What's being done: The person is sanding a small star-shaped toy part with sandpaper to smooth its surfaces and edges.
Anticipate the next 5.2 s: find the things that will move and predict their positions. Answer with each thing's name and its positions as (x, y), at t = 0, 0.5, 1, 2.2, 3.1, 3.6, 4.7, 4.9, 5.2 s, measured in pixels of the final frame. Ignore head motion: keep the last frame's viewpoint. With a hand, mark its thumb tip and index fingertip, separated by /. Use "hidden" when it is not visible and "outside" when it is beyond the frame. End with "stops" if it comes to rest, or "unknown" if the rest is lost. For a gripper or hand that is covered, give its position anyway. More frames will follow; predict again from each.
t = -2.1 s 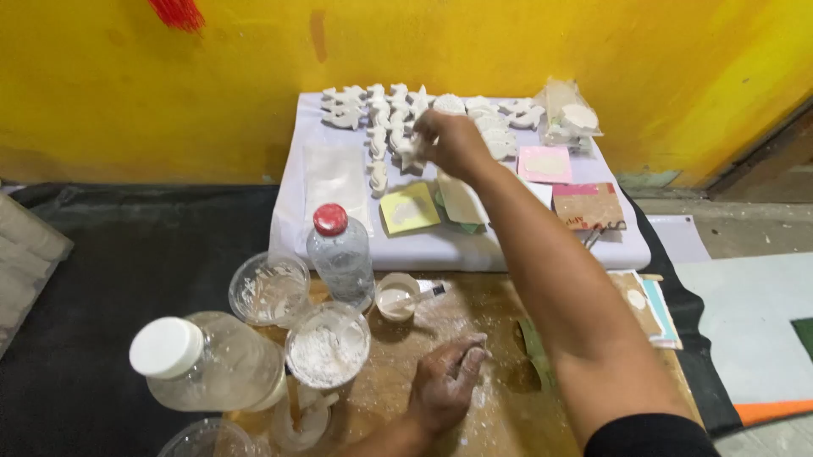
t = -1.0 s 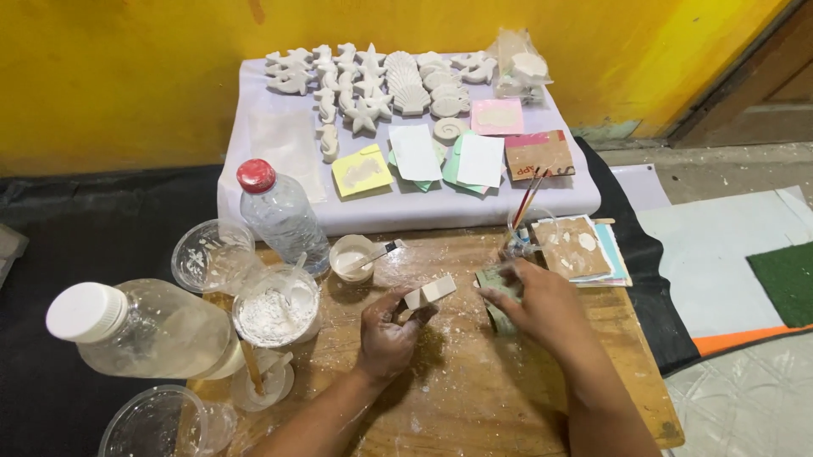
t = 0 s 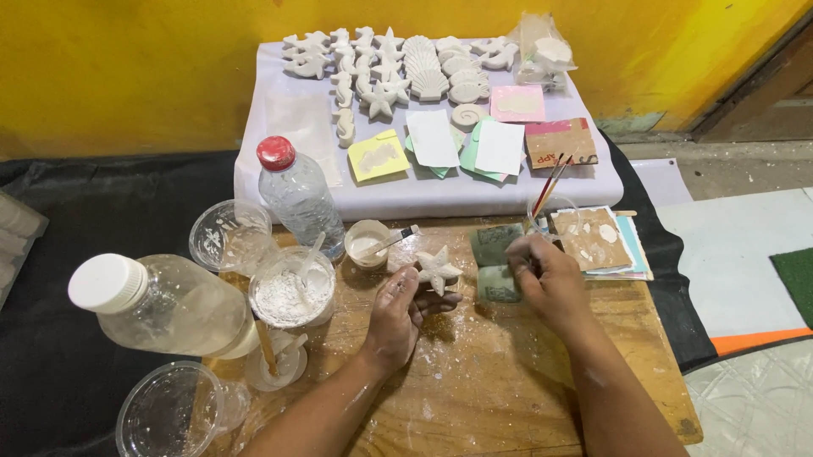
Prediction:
white plaster starfish: (437, 269) (435, 271) (440, 278) (445, 298) (449, 301) stops
folded green-black sandpaper: (498, 263) (494, 263) (504, 262) (492, 280) (489, 271) (481, 290) (495, 286) (487, 290) (490, 291)
left hand: (397, 284)/(412, 280) (419, 278)/(430, 272) (426, 280)/(433, 271) (430, 295)/(444, 280) (437, 305)/(442, 286) (429, 306)/(434, 285) (430, 309)/(450, 302) (431, 302)/(446, 293) (435, 300)/(446, 295)
right hand: (516, 266)/(506, 260) (486, 290)/(487, 261) (494, 263)/(500, 247) (482, 289)/(491, 277) (475, 291)/(485, 286) (469, 311)/(483, 306) (487, 296)/(492, 288) (478, 299)/(483, 296) (477, 300)/(481, 298)

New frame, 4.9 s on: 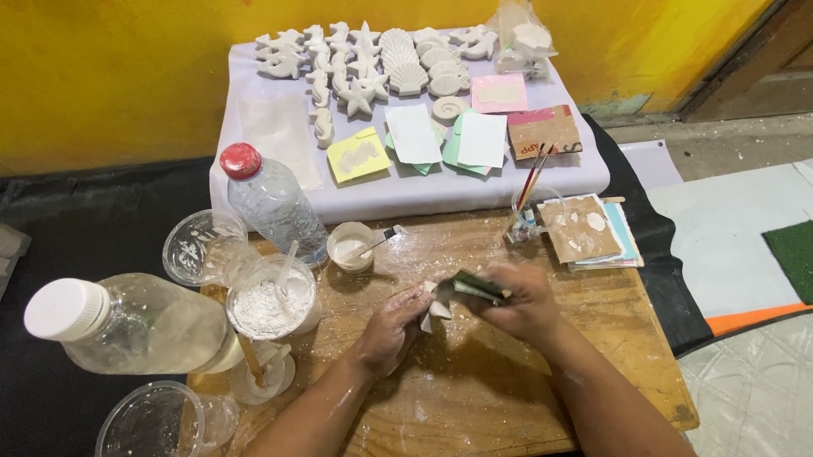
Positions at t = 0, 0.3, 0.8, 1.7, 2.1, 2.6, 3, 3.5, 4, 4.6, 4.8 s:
folded green-black sandpaper: (473, 289) (476, 290) (468, 303) (479, 281) (483, 284) (473, 295) (481, 285) (507, 256) (505, 257) (470, 285) (474, 280)
left hand: (418, 304)/(434, 293) (422, 301)/(435, 295) (427, 298)/(448, 282) (422, 322)/(432, 303) (420, 299)/(435, 287) (427, 296)/(442, 283) (418, 298)/(435, 288) (453, 319)/(436, 275) (435, 308)/(428, 286) (434, 311)/(418, 286) (430, 309)/(415, 284)
right hand: (464, 299)/(469, 295) (462, 300)/(468, 297) (462, 315)/(465, 311) (468, 293)/(469, 288) (472, 302)/(473, 290) (465, 303)/(473, 305) (472, 295)/(473, 287) (493, 265)/(502, 264) (494, 269)/(500, 265) (463, 302)/(471, 306) (464, 298)/(477, 304)

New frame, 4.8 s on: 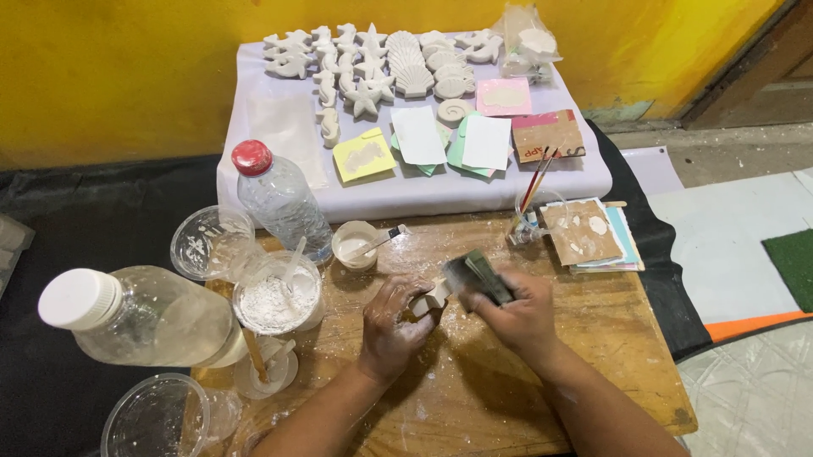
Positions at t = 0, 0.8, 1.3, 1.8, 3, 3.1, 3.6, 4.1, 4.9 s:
white plaster starfish: (431, 298) (428, 293) (425, 299) (426, 298) (415, 287) (415, 287) (408, 284) (399, 283) (394, 282)
folded green-black sandpaper: (476, 279) (496, 265) (492, 266) (483, 272) (460, 288) (458, 296) (444, 295) (395, 290) (395, 290)
left hand: (432, 309)/(418, 283) (432, 307)/(413, 281) (441, 307)/(417, 283) (438, 308)/(419, 283) (429, 294)/(409, 286) (434, 293)/(414, 284) (425, 297)/(383, 286) (409, 293)/(393, 276) (405, 290)/(395, 283)
right hand: (466, 297)/(479, 304) (485, 272)/(491, 269) (481, 272)/(488, 266) (474, 281)/(477, 275) (459, 299)/(460, 288) (459, 299)/(458, 290) (448, 290)/(454, 263) (382, 241)/(387, 226) (371, 222)/(371, 218)

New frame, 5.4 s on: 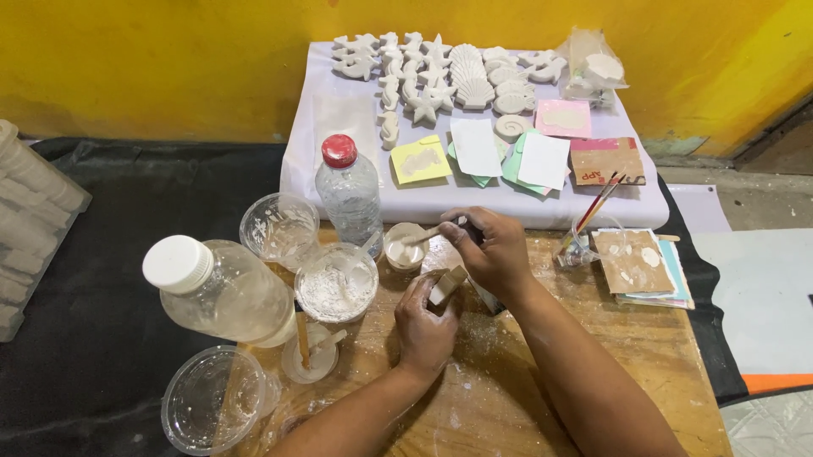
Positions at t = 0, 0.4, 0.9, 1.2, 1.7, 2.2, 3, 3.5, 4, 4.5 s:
white plaster starfish: (446, 286) (445, 285) (444, 285) (440, 283) (436, 282) (432, 279) (426, 276) (426, 276) (439, 285) (443, 282)
plaster-coated applicator stick: (429, 234) (432, 235) (431, 236) (441, 227) (438, 229) (451, 220) (473, 234) (472, 234) (441, 224) (431, 237)
left hand: (461, 291)/(441, 284) (461, 290)/(445, 285) (460, 289)/(443, 281) (456, 289)/(443, 280) (454, 289)/(440, 280) (453, 284)/(436, 277) (449, 280)/(430, 273) (445, 280)/(425, 274) (453, 289)/(440, 279) (463, 289)/(449, 280)
right hand: (442, 228)/(441, 221) (441, 236)/(443, 225) (441, 235)/(442, 226) (460, 207)/(454, 211) (449, 211)/(449, 207) (481, 195)/(476, 201) (499, 197)/(499, 205) (497, 198)/(497, 205) (459, 204)/(456, 204) (483, 224)/(483, 204)

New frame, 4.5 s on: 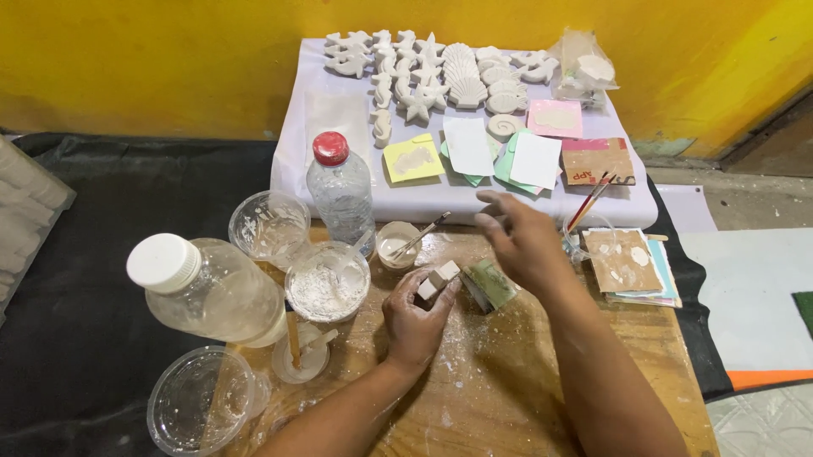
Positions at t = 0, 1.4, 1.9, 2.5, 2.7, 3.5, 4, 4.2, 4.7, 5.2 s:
folded green-black sandpaper: (488, 283) (488, 283) (488, 283) (488, 283) (488, 283) (493, 284) (527, 257) (522, 260) (513, 263) (509, 267)
right hand: (477, 222)/(476, 202) (492, 280)/(476, 275) (495, 283)/(478, 277) (502, 278)/(474, 280) (511, 275)/(483, 273) (491, 291)/(504, 280) (514, 267)/(513, 259) (513, 270)/(513, 264) (510, 281)/(511, 268) (506, 278)/(524, 252)

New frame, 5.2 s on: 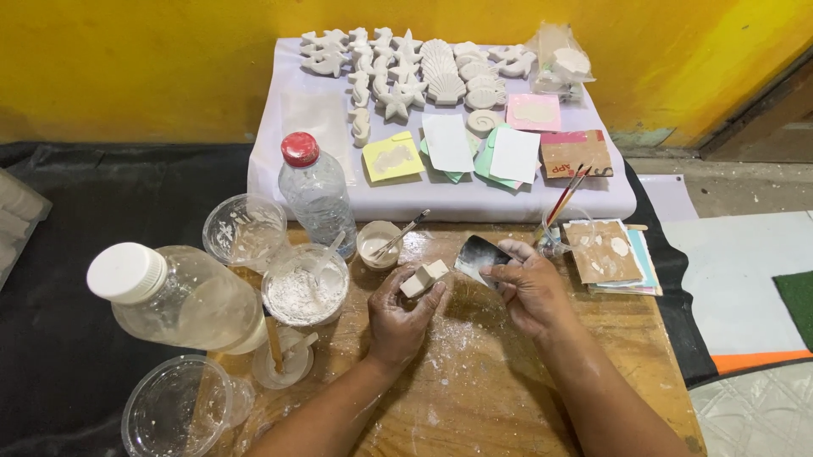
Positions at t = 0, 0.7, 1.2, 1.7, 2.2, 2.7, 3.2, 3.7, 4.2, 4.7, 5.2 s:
white plaster starfish: (423, 278) (432, 295) (429, 284) (429, 285) (435, 288) (435, 289) (430, 295) (430, 297) stops
folded green-black sandpaper: (484, 261) (463, 286) (471, 291) (460, 294) (481, 274) (478, 272) (459, 290) (461, 283) (471, 276) (490, 268) (469, 273)
left hand: (448, 287)/(431, 279) (443, 304)/(431, 283) (435, 297)/(426, 281) (438, 297)/(429, 280) (445, 300)/(431, 284) (451, 307)/(433, 289) (449, 298)/(442, 288) (452, 306)/(440, 300) (452, 317)/(443, 303) stops
right hand: (483, 273)/(501, 247) (461, 296)/(476, 286) (461, 301)/(471, 299) (455, 304)/(460, 304) (473, 288)/(484, 289) (464, 283)/(477, 288) (449, 300)/(460, 299) (445, 297)/(469, 298) (456, 284)/(475, 298) (465, 278)/(495, 290) (456, 287)/(472, 292)

